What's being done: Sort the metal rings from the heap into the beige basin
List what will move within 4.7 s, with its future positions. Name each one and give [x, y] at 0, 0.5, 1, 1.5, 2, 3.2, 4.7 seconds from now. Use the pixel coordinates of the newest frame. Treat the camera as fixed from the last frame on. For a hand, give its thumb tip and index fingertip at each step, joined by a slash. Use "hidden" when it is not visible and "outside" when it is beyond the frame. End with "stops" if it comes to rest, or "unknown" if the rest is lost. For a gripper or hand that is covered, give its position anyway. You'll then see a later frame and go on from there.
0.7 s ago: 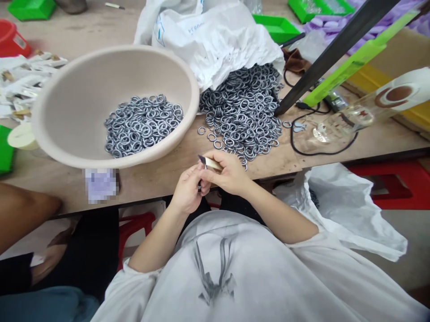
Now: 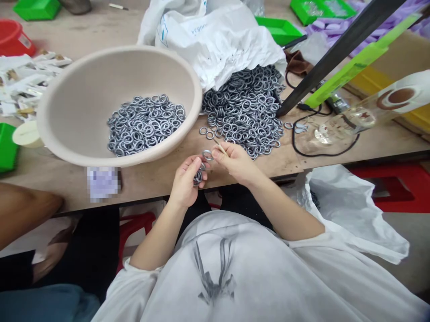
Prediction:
small knife with cream handle: [220, 147] [210, 168] [224, 142] [214, 142] [211, 161] [212, 157] [221, 169]
handful of metal rings: [199, 175] [201, 177] [211, 189] [190, 176] [203, 182] [203, 182] [211, 166]
metal ring: [207, 156] [201, 162] hidden hidden hidden hidden hidden
metal ring: [210, 135] [210, 135] [210, 135] [205, 149] hidden hidden hidden
left hand: [203, 159]/[204, 160] [203, 155]/[202, 169] [214, 170]/[208, 186] [196, 160]/[197, 164] [207, 161]/[207, 176] [208, 165]/[205, 181] [211, 162]/[217, 168]
right hand: [208, 150]/[212, 159] [205, 169]/[212, 173] [214, 145]/[222, 158] [207, 146]/[209, 151] [203, 165]/[206, 162] [211, 157]/[222, 169] [214, 173]/[212, 170]

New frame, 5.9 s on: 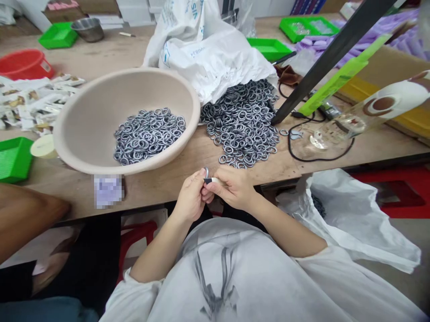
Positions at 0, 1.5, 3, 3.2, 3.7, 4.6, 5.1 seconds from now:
small knife with cream handle: [212, 181] [242, 143] [219, 170] [218, 171] [219, 156] [224, 171] [228, 174]
handful of metal rings: [206, 176] [171, 156] [212, 170] [214, 168] [202, 178] [210, 169] [210, 171]
left hand: [210, 168]/[205, 186] [171, 150]/[178, 146] [215, 158]/[210, 175] [220, 163]/[212, 179] [204, 172]/[203, 168] [207, 164]/[205, 170] [213, 166]/[213, 175]
right hand: [207, 184]/[219, 189] [226, 147]/[230, 152] [218, 173]/[221, 179] [217, 168]/[222, 177] [215, 160]/[218, 158] [209, 171]/[210, 169] [214, 173]/[215, 175]

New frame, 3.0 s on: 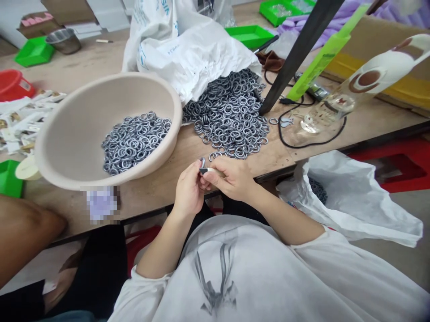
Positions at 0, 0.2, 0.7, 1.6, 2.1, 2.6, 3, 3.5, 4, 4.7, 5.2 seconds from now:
small knife with cream handle: [208, 170] [207, 171] [210, 154] [213, 170] [217, 172] [212, 166] [208, 157] [206, 175] [222, 154] [210, 158] [206, 165]
handful of metal rings: [201, 170] [202, 168] [192, 179] [200, 169] [199, 171] [200, 169] [196, 172] [199, 171] [195, 176] [201, 165] [201, 167]
left hand: [202, 158]/[200, 176] [207, 163]/[202, 179] [193, 173]/[192, 169] [194, 165]/[195, 171] [200, 166]/[203, 175] [205, 170]/[206, 180] [197, 160]/[199, 180] [198, 161]/[199, 182] [198, 167]/[203, 175] [200, 164]/[203, 172] [198, 163]/[200, 173]
right hand: [205, 173]/[212, 178] [204, 168]/[213, 176] [207, 159]/[210, 156] [197, 171]/[200, 169] [203, 173]/[205, 175] [200, 174]/[195, 167] [204, 163]/[203, 167] [198, 179]/[216, 183] [215, 157]/[219, 153] [199, 164]/[206, 163] [197, 177]/[200, 164]

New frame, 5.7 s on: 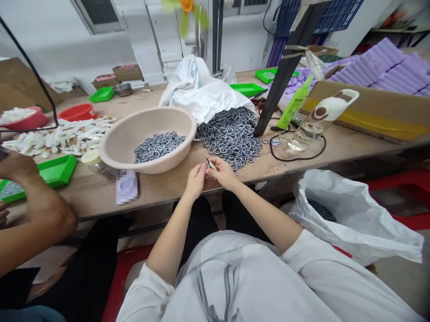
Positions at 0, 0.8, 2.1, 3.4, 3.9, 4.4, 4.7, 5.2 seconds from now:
left hand: [208, 164]/[208, 172] [202, 162]/[201, 171] [201, 159]/[200, 170] [200, 160]/[200, 170] [201, 160]/[199, 170] [198, 159]/[198, 170] [207, 161]/[207, 171] [207, 165]/[212, 177]

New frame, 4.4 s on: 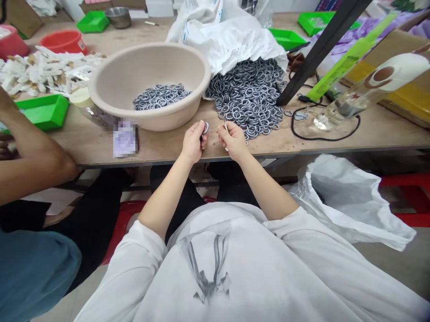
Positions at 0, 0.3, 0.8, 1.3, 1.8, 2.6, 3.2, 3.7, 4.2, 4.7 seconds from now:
small knife with cream handle: [226, 129] [222, 132] [222, 129] [222, 133] [221, 132] [221, 128] [222, 128] [220, 139] [223, 132] [219, 116]
handful of metal rings: [204, 131] [216, 132] [218, 135] [217, 136] [216, 131] [214, 133] [213, 134] [217, 135] [214, 144] [207, 147]
left hand: [205, 117]/[204, 132] [216, 121]/[214, 135] [215, 128]/[218, 143] [217, 130]/[219, 144] [218, 124]/[217, 138] [220, 126]/[213, 139] [218, 122]/[213, 141] [220, 124]/[214, 145] [220, 129]/[215, 147] [212, 136]/[214, 135]
right hand: [218, 126]/[218, 132] [215, 136]/[213, 126] [213, 131]/[216, 132] [213, 138]/[212, 132] [213, 133]/[210, 134] [214, 128]/[210, 130] [220, 125]/[220, 136] [216, 139]/[225, 150] [211, 139]/[215, 138] [223, 115]/[223, 118]

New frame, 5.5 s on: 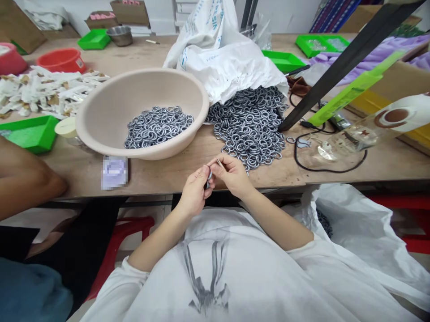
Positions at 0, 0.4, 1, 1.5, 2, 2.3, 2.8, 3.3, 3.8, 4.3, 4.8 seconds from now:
small knife with cream handle: [220, 165] [213, 176] [215, 130] [217, 158] [220, 173] [224, 171] [214, 180] [210, 179] [217, 161] [218, 166] [222, 171]
handful of metal rings: [208, 179] [206, 177] [207, 185] [200, 175] [207, 179] [209, 179] [205, 179] [204, 181] [199, 187] [207, 191] [207, 187]
metal ring: hidden hidden hidden hidden hidden hidden [214, 167] [214, 167] [212, 171] [209, 175] [209, 179]
left hand: [212, 165]/[212, 178] [208, 162]/[208, 178] [211, 172]/[215, 176] [206, 159]/[203, 166] [212, 165]/[211, 176] [214, 170]/[212, 179] [208, 165]/[206, 179] [209, 169]/[205, 183] [204, 175]/[201, 191] [206, 170]/[215, 184] [215, 175]/[210, 188]
right hand: [211, 163]/[209, 167] [209, 179]/[220, 187] [215, 136]/[216, 129] [214, 158]/[216, 160] [207, 179]/[209, 175] [211, 178]/[207, 170] [210, 182]/[216, 185] [206, 179]/[220, 187] [204, 168]/[208, 167] [208, 168]/[209, 171] [213, 175]/[216, 180]

